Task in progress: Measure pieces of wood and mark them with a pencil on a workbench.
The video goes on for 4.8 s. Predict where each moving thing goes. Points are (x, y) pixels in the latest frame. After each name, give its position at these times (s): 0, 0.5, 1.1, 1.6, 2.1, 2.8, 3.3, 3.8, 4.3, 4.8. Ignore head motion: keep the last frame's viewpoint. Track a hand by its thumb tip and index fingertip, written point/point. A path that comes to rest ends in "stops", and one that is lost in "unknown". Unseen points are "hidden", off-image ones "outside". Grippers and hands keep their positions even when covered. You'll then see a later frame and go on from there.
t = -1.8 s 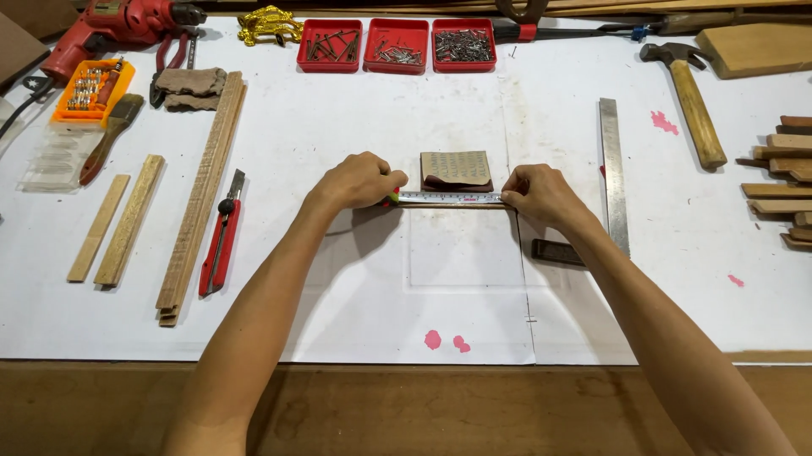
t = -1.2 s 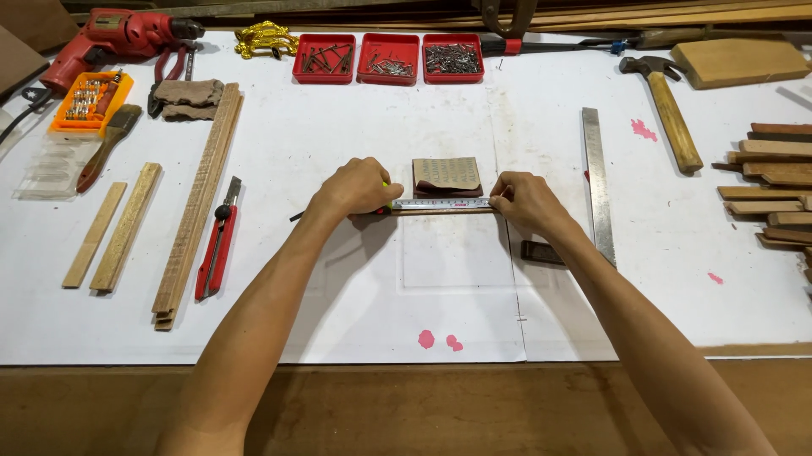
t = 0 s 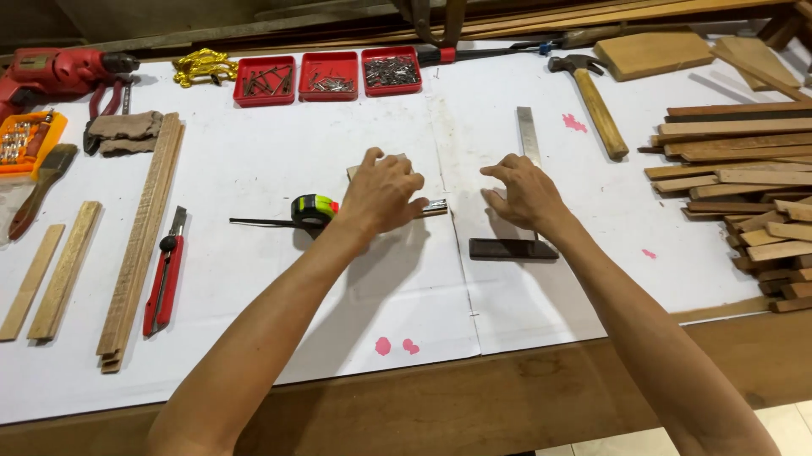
short light wood strip: (421, 214) (421, 214) (421, 214) (421, 214) (421, 214) (370, 216) (371, 216) (374, 216) stops
red pencil: (530, 168) (539, 168) (530, 171) (474, 174) (401, 186) (395, 204) stops
steel try square with dark handle: (532, 190) (550, 187) (549, 192) (553, 201) stops
left hand: (425, 204)/(409, 195) (521, 183)/(512, 165) (508, 162)/(509, 157) (453, 164)/(448, 161) (362, 224)/(364, 209) (358, 206)/(361, 220) (359, 208)/(359, 222) (362, 206)/(359, 221) (363, 207)/(356, 221) (359, 213)/(365, 223)
right hand: (487, 195)/(486, 174) (540, 194)/(541, 155) (540, 186)/(539, 170) (473, 180)/(475, 174) (397, 198)/(398, 196) (384, 209)/(391, 209) (386, 209)/(393, 210) (388, 207)/(393, 209) (387, 207)/(392, 210) (398, 208)/(393, 209)

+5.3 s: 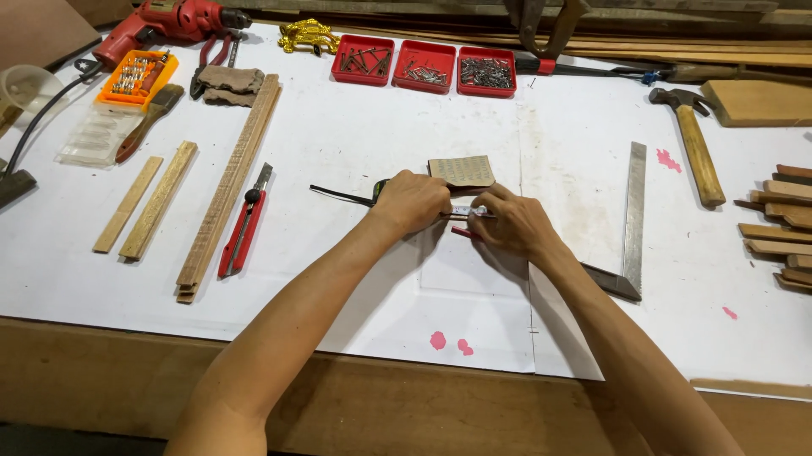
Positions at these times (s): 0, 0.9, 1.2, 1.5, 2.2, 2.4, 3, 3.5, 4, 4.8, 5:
green and black tape measure: (381, 191) (407, 201) (414, 197) (423, 193) (434, 206) (406, 213) (344, 175) stops
short light wood strip: (457, 217) (476, 221) stops
steel try square with dark handle: (634, 237) (634, 237) (634, 237) (634, 237) (634, 237) (634, 237) (634, 237) (634, 237) (634, 237) (619, 228) (619, 230)
left hand: (435, 210)/(436, 219) (416, 212)/(413, 204) (418, 208)/(421, 205) (427, 202)/(433, 203) (452, 219)/(447, 207) (414, 223)/(417, 206) (348, 192)/(337, 171) (356, 202)/(345, 169) (487, 222)/(497, 186) (593, 285)/(590, 268) (589, 284)/(585, 263)
right hand: (471, 220)/(481, 212) (474, 225)/(486, 217) (476, 218)/(486, 213) (499, 212)/(504, 216) (460, 220)/(463, 215) (427, 228)/(425, 223) (349, 223)/(352, 189) (370, 229)/(368, 187) (527, 241)/(529, 204) (616, 291)/(615, 270) (611, 290)/(614, 271)

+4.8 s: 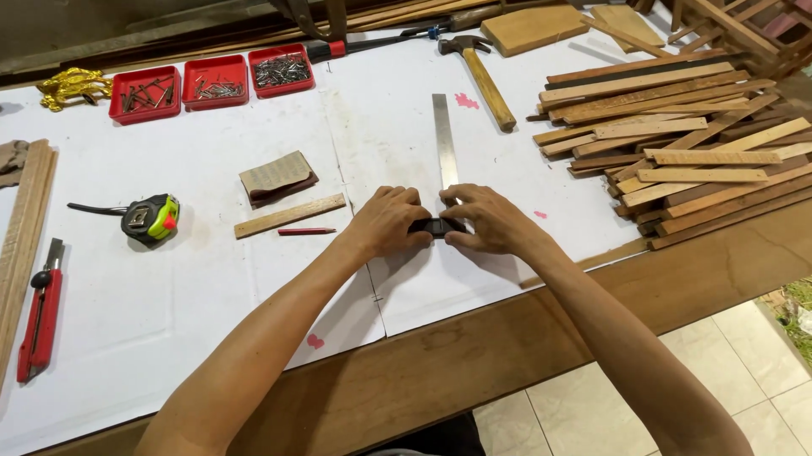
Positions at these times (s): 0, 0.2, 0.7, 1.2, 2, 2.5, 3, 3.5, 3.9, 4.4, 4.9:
short light wood strip: (289, 215) (289, 215) (289, 215) (273, 220) (249, 226) (279, 225) (290, 216) stops
red pencil: (306, 232) (306, 232) hidden hidden (297, 238) (295, 201) (305, 179) (305, 183) (307, 178) (308, 184) (306, 197)
steel try square with dark handle: (450, 180) (451, 182) (378, 182) (269, 186) (240, 198) (266, 189) (274, 193) (281, 191) stops
left hand: (428, 241)/(424, 226) (426, 241)/(419, 224) (353, 249)/(346, 230) (241, 200)/(261, 223) (228, 222)/(222, 233) (258, 212)/(252, 221) (274, 212)/(259, 222) (279, 210)/(258, 217) (278, 209)/(257, 218) (281, 205)/(263, 212) (279, 204)/(264, 210)
right hand: (450, 239)/(445, 220) (447, 239)/(445, 222) (378, 244)/(374, 226) (264, 267)/(242, 248) (291, 242)/(303, 237) (282, 189)/(283, 197) (300, 173)/(298, 182) (302, 185)/(299, 185) (306, 180)/(304, 179) (301, 188)/(301, 177) (295, 202)/(301, 196)

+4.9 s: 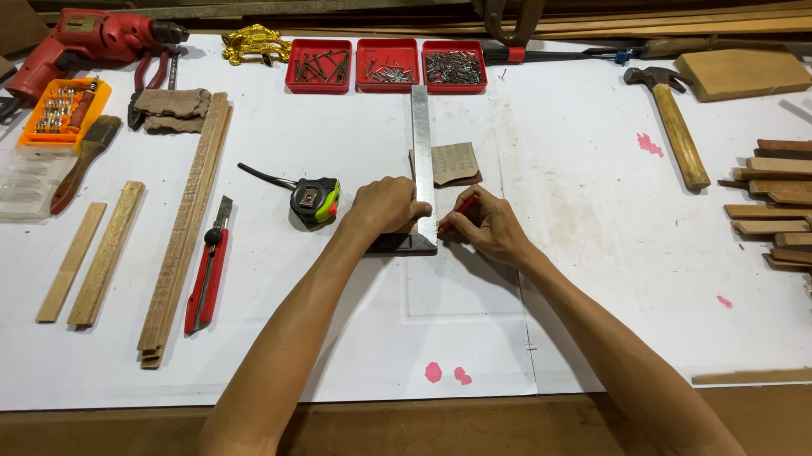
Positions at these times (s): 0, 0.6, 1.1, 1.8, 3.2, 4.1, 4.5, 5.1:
red pencil: (459, 212) (461, 204) (461, 205) (462, 205) (459, 252) (459, 264) stops
steel try square with dark handle: (424, 189) (423, 187) (423, 188) (424, 189) (419, 185) (582, 218) (602, 231) (587, 232)
left hand: (429, 212)/(409, 213) (430, 211)/(408, 210) (429, 212)/(407, 212) (429, 211)/(411, 212) (424, 212)/(406, 221) (598, 250)/(574, 259) (618, 262)/(593, 275) (555, 252)/(541, 246)
right hand: (450, 216)/(457, 210) (449, 206)/(456, 203) (449, 206)/(456, 203) (449, 207)/(458, 204) (452, 276)/(445, 244) (582, 312)/(587, 228) (607, 321)/(617, 244) (557, 284)/(558, 242)

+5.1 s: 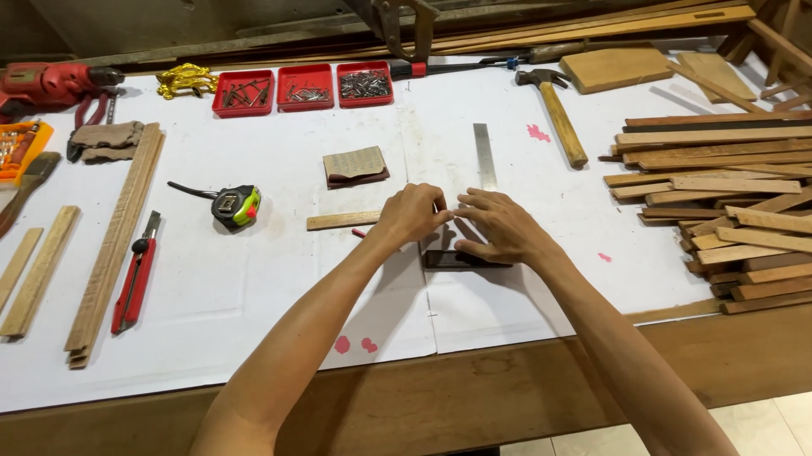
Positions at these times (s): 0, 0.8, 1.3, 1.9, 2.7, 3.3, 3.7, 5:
short light wood strip: (351, 220) (362, 199) (401, 192) (403, 197) (403, 197) (405, 196) (406, 197) (407, 189)
folded sandpaper: (355, 167) (355, 167) (355, 167) (355, 167) (365, 161) (391, 180) (398, 185) (399, 153)
left hand: (451, 218)/(441, 217) (344, 207)/(346, 203) (399, 191)/(397, 186) (396, 189)/(384, 180) (366, 184)/(360, 163) (395, 202)/(401, 183) (398, 207)/(408, 192) (403, 172)/(405, 162)
right hand: (457, 247)/(457, 212) (385, 200)/(383, 185) (415, 209)/(415, 159) (415, 225)/(412, 176) (379, 183)/(370, 154) (412, 225)/(409, 159) (411, 231)/(412, 159) (412, 227)/(416, 148)

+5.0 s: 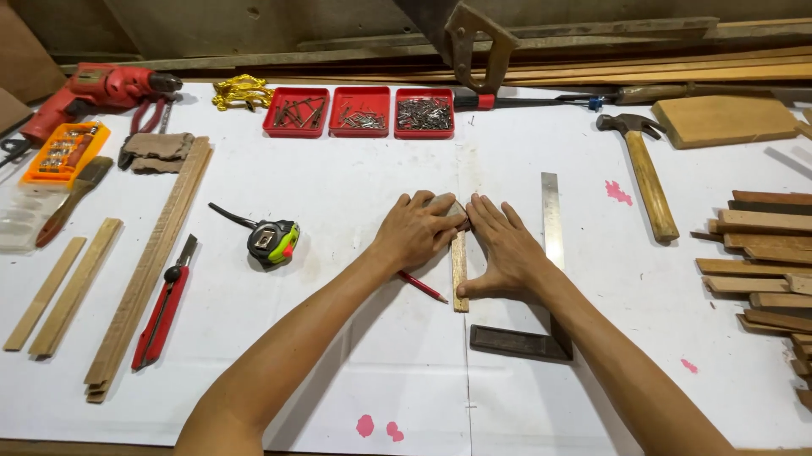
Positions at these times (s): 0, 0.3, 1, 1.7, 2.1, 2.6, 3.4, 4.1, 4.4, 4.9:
folded sandpaper: (454, 213) (456, 218) (460, 224) (459, 258) (460, 204) (460, 243) (460, 215) (458, 223) (459, 199) (455, 258)
left hand: (456, 233)/(460, 221) (461, 242)/(463, 229) (461, 242)/(463, 234) (455, 278)/(464, 270) (458, 221)/(464, 212) (457, 261)/(464, 254) (461, 234)/(467, 227) (459, 240)/(462, 233) (461, 218)/(466, 207) (451, 280)/(458, 268)

